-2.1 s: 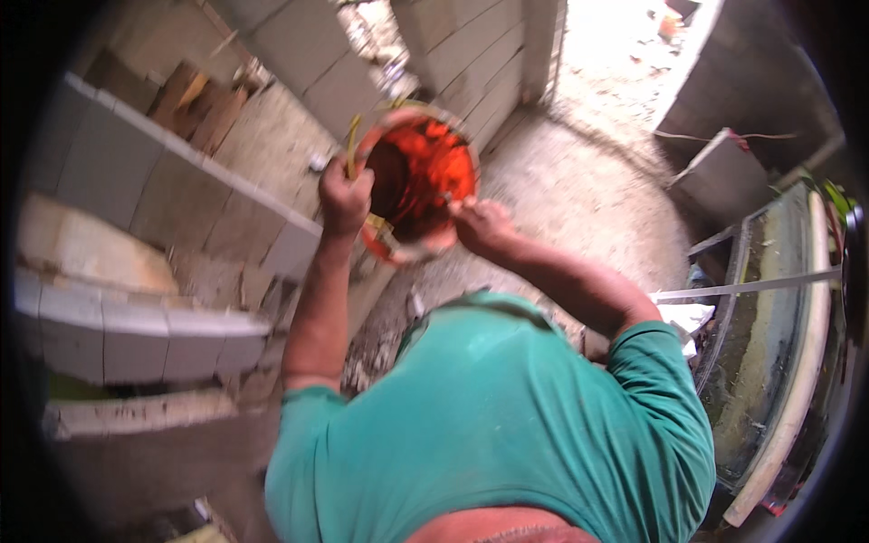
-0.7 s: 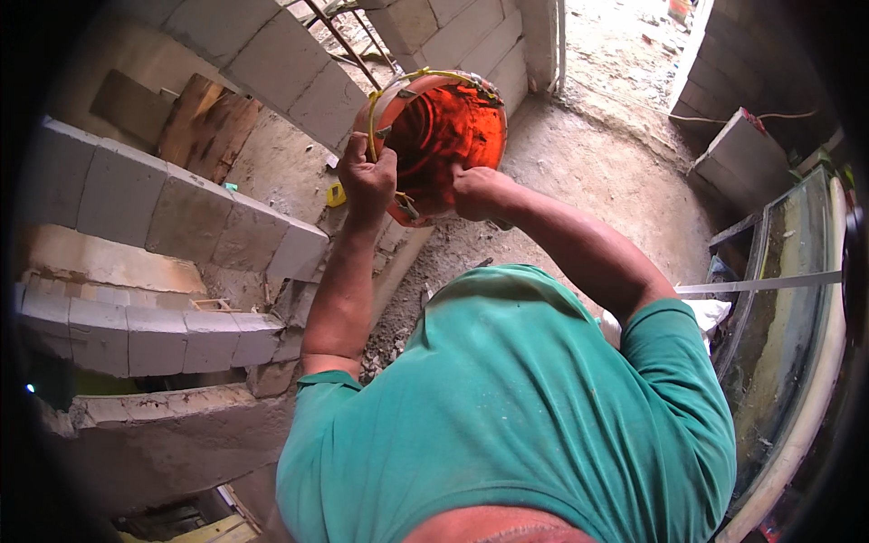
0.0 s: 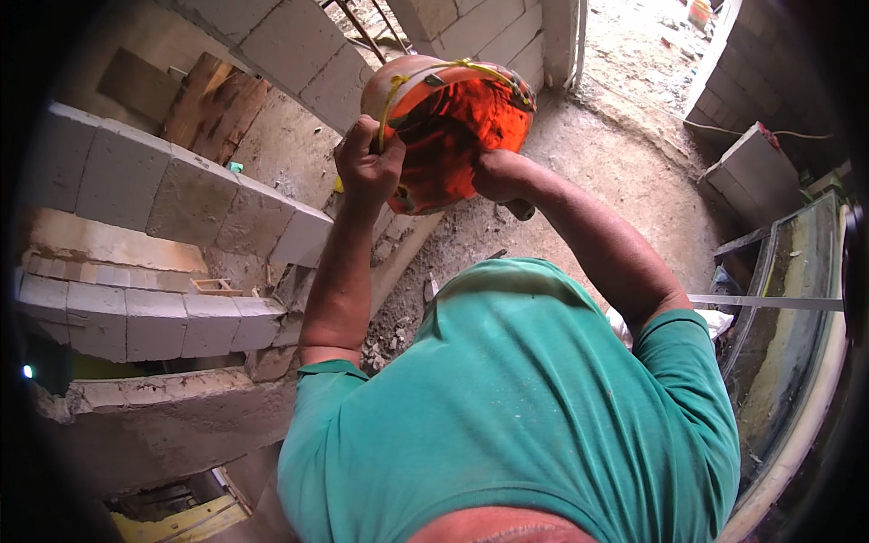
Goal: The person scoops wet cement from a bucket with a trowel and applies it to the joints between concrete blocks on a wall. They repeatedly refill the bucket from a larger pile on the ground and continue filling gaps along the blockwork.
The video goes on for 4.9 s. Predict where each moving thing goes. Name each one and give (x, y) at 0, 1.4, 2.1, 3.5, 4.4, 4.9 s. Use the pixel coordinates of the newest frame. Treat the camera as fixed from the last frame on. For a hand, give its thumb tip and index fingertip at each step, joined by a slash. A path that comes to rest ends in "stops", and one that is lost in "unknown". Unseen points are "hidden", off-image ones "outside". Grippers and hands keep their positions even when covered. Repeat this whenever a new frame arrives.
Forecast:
orange bucket with yellow handle: (445, 133) (401, 134) (364, 141) (403, 321) (486, 297) (482, 327)
metal trowel with wooden handle: (471, 144) (448, 140) (510, 201) (476, 189) (441, 161) (401, 176)
left hand: (394, 133)/(383, 140) (345, 162)/(330, 157) (314, 175)/(309, 189) (381, 340)/(377, 342) (480, 334)/(488, 341) (476, 361)/(477, 369)
right hand: (477, 178)/(473, 167) (509, 166)/(496, 175) (565, 216)/(553, 206) (512, 184)/(499, 176) (465, 169)/(454, 163) (412, 201)/(413, 193)

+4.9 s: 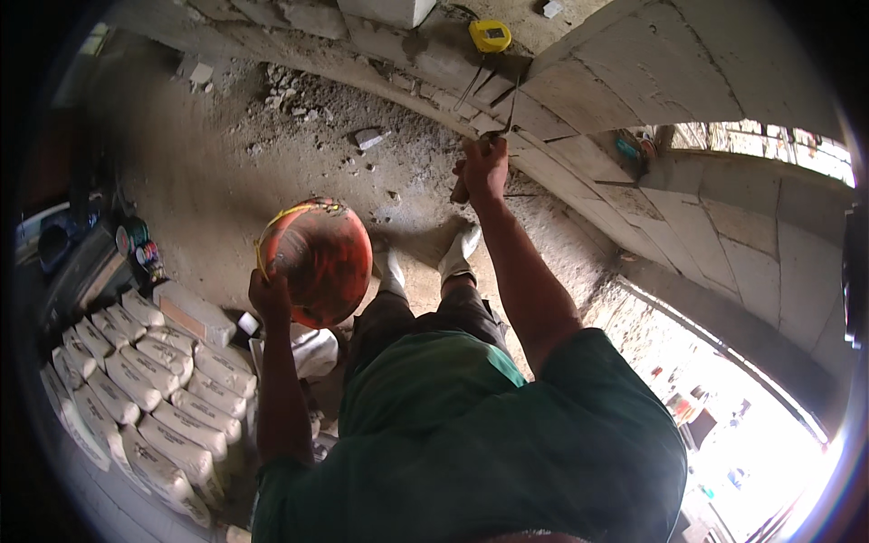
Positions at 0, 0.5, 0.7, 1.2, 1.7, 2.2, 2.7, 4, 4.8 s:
orange bucket with yellow handle: (318, 263) (267, 250) (262, 230) (249, 197) (234, 180) (240, 180) (244, 182) (246, 174) (347, 179)
metal trowel with wooden handle: (506, 122) (502, 98) (499, 99) (507, 92) (504, 92) (496, 92) (497, 104) (506, 99) (513, 295)
left hand: (278, 273)/(270, 278) (227, 248)/(223, 255) (217, 230)/(213, 233) (205, 190)/(200, 190) (194, 172)/(190, 170) (199, 171)/(197, 167) (202, 173)/(200, 170) (206, 164)/(203, 160) (324, 151)/(315, 146)
right hand: (468, 143)/(482, 139) (455, 102)/(470, 107) (443, 107)/(463, 106) (458, 95)/(473, 104) (455, 97)/(473, 106) (449, 105)/(473, 113) (450, 114)/(466, 122) (460, 116)/(470, 120) (471, 313)/(484, 307)

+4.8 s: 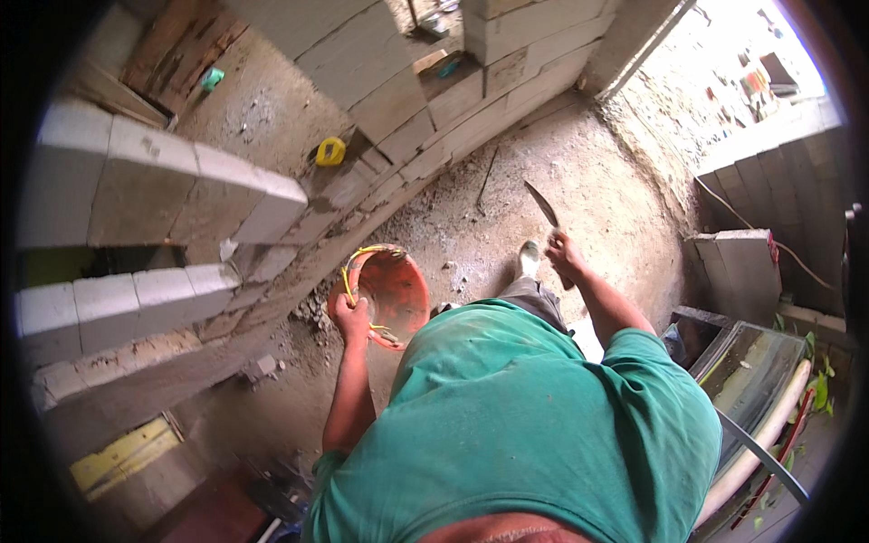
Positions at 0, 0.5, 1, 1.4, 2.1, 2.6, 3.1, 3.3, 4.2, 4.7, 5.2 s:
orange bucket with yellow handle: (388, 296) (513, 192) (650, 117) (695, 83) (696, 24) (658, 7) outside (644, 5) outside outside outside
metal trowel with wooden handle: (545, 209) (631, 266) (673, 245) (692, 237) (735, 150) hidden hidden hidden hidden (714, 24) (712, 22)
left hand: (361, 302)/(354, 306) (496, 177)/(485, 177) (632, 87)/(629, 86) (691, 64)/(686, 63) (686, 5)/(683, 5) outside outside outside outside outside outside
right hand: (543, 251)/(546, 238) (624, 292)/(627, 284) (661, 256)/(662, 260) (680, 246)/(681, 250) (731, 157)/(733, 161) (719, 106)/(717, 108) (702, 38)/(701, 40) (705, 34)/(704, 36) (704, 17)/(703, 19) (718, 29)/(718, 31) (714, 25)/(714, 27)

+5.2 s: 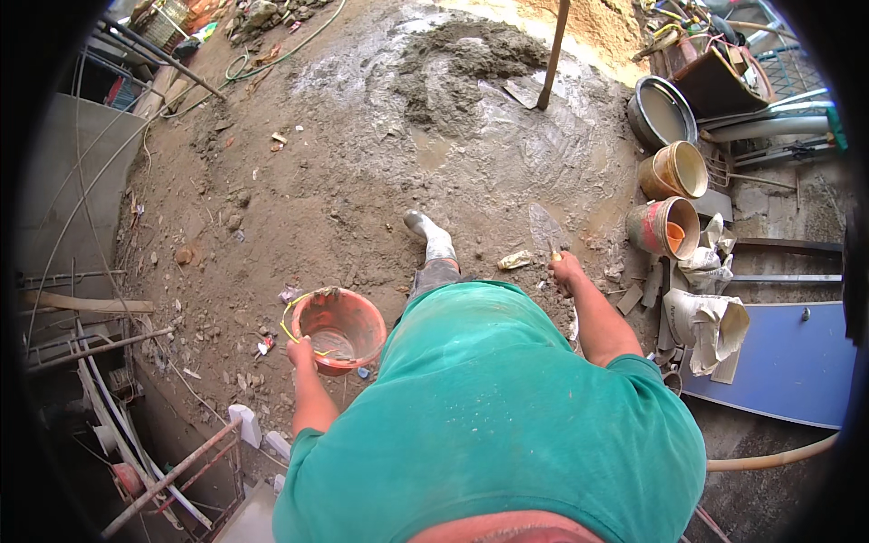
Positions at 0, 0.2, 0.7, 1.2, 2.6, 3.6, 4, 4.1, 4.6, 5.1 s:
orange bucket with yellow handle: (338, 330) (350, 254) (431, 162) (459, 165) (436, 167) (397, 177) (390, 183) (393, 182) (403, 174) (409, 168)
metal trowel with wooden handle: (547, 231) (536, 191) (501, 155) (476, 122) (441, 97) (438, 120) (420, 163) (417, 150) (435, 114) (443, 146)
left hand: (308, 336)/(302, 337) (325, 264)/(316, 266) (409, 176)/(404, 176) (447, 179)/(442, 179) (428, 181)/(423, 184) (392, 191)/(390, 196) (386, 196)/(384, 201) (387, 196)/(385, 200) (398, 188)/(394, 192) (401, 181)/(395, 186)
right hand: (547, 264)/(551, 259) (542, 226)/(548, 220) (506, 167)/(513, 166) (486, 136)/(489, 135) (458, 109)/(458, 105) (456, 136)/(456, 131) (435, 170)/(438, 170) (429, 162)/(432, 162) (449, 138)/(452, 135) (472, 159)/(473, 155)

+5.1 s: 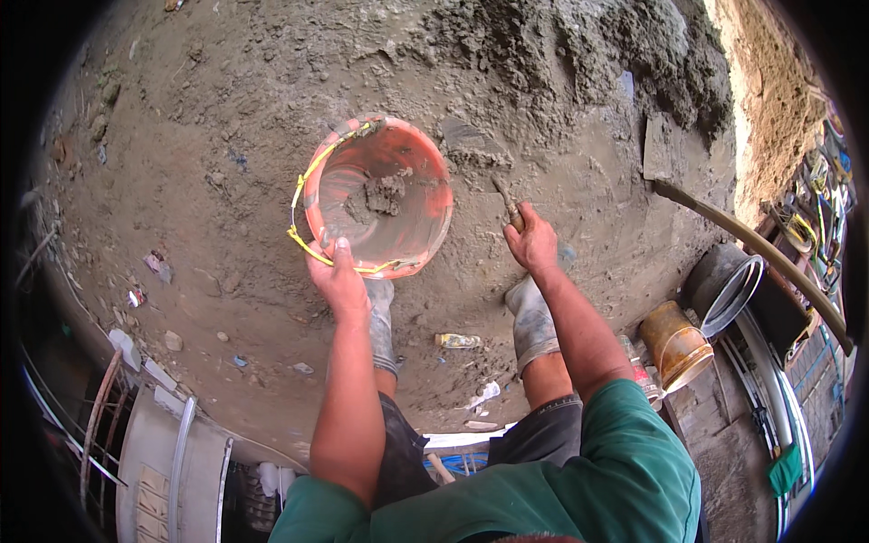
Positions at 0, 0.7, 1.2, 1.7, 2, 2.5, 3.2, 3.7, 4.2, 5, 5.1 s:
orange bucket with yellow handle: (377, 198) (380, 200) (381, 198) (382, 196) (380, 201) (380, 197) (378, 198) (381, 198) (383, 198) (370, 210) (365, 217)
metal trowel with wooden handle: (479, 151) (497, 105) (432, 178) (537, 157) (532, 99) (527, 104) (527, 136) (535, 78) (528, 68) (423, 188) (427, 192)
left hand: (343, 240)/(328, 233) (342, 247)/(335, 248) (344, 243)/(337, 242) (341, 244)/(330, 239) (343, 244)/(333, 241) (343, 240)/(333, 237) (342, 241)/(331, 237) (342, 243)/(331, 240) (346, 244)/(334, 238) (360, 244)/(353, 234) (356, 251)/(350, 241)
right hand: (510, 229)/(517, 217) (499, 150)/(507, 150) (484, 225)/(489, 213) (531, 206)/(535, 206) (527, 130)/(529, 133) (522, 174)/(527, 171) (528, 200)/(538, 197) (534, 94)/(534, 103) (522, 90)/(524, 98) (472, 251)/(476, 239) (476, 255)/(480, 242)

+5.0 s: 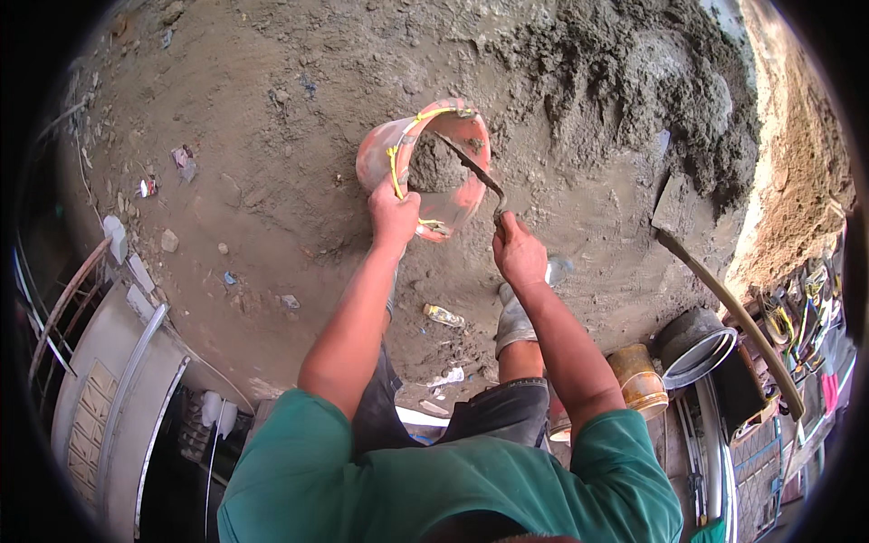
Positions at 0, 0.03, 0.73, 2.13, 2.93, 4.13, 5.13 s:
orange bucket with yellow handle: (426, 168) (422, 173) (278, 506) (216, 503) (186, 483) (202, 467) (197, 463)
metal trowel with wooden handle: (474, 167) (478, 171) (389, 379) (218, 468) (174, 441) (199, 452) (195, 450)
left hand: (408, 194)/(404, 184) (404, 198)/(401, 188) (260, 494)/(253, 493) (233, 510)/(236, 514) (200, 491)/(201, 494) (211, 474)/(212, 475) (204, 467)/(204, 468)
right hand: (498, 232)/(504, 223) (501, 236)/(508, 226) (453, 429)/(459, 393) (210, 470)/(212, 461) (163, 441)/(160, 430) (188, 448)/(189, 444) (189, 449)/(190, 447)

